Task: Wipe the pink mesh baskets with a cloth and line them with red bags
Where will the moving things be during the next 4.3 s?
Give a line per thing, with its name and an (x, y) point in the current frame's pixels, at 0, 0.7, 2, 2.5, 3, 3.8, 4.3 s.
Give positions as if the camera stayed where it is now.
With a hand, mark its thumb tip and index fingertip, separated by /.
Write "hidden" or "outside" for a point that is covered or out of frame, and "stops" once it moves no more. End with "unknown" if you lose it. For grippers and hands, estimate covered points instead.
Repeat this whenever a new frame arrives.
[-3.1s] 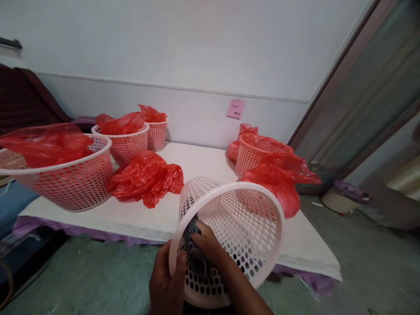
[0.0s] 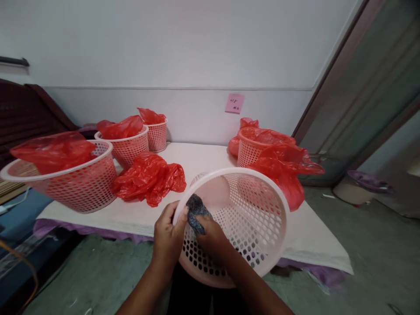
pink mesh basket: (228, 222) (233, 218) (213, 230) (212, 231) (214, 234) (210, 230) (217, 211)
blue-gray cloth: hidden (222, 235) (204, 232) (192, 225) (198, 234) (207, 251) (198, 237)
left hand: (186, 208)/(187, 204) (189, 196)/(191, 199) (178, 222)/(177, 211) (183, 223)/(183, 213) (189, 227)/(192, 216) (182, 198)/(183, 191) (181, 215)/(177, 203)

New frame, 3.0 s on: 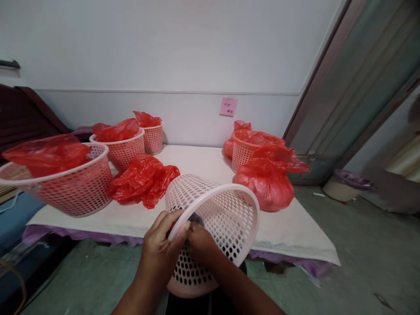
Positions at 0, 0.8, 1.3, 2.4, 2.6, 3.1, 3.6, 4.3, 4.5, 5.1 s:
pink mesh basket: (209, 229) (205, 225) (211, 208) (211, 224) (212, 226) (210, 225) (211, 222) (213, 227) (211, 227) (217, 225)
blue-gray cloth: (194, 233) (203, 249) (193, 235) (206, 216) (208, 214) (206, 228) (206, 244) (186, 236) (197, 233) (195, 214)
left hand: (185, 224)/(187, 213) (177, 196)/(179, 190) (177, 213)/(173, 202) (180, 229)/(182, 216) (179, 233)/(182, 219) (173, 222)/(176, 208) (174, 201)/(176, 193) (170, 228)/(172, 216) (168, 222)/(171, 211) (185, 226)/(187, 211)

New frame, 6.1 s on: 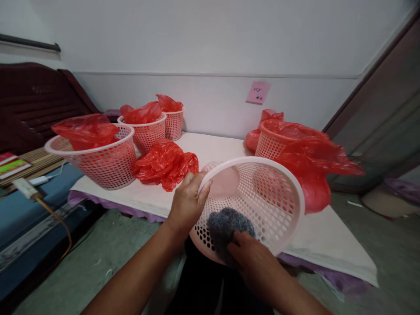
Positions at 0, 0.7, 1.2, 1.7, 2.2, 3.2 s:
pink mesh basket: (244, 206) (245, 198) (239, 214) (249, 218) (249, 216) (234, 202)
blue-gray cloth: (228, 227) (215, 219) (221, 223) (218, 212) (232, 202) (229, 225)
left hand: (210, 182)/(209, 173) (205, 197)/(204, 189) (196, 207)/(198, 195) (212, 207)/(213, 194) (217, 210)/(220, 195) (198, 174)/(198, 174)
right hand: (244, 254)/(235, 257) (213, 248)/(209, 231) (228, 239)/(225, 241) (216, 229)/(209, 219) (211, 205)/(215, 199) (234, 251)/(227, 240)

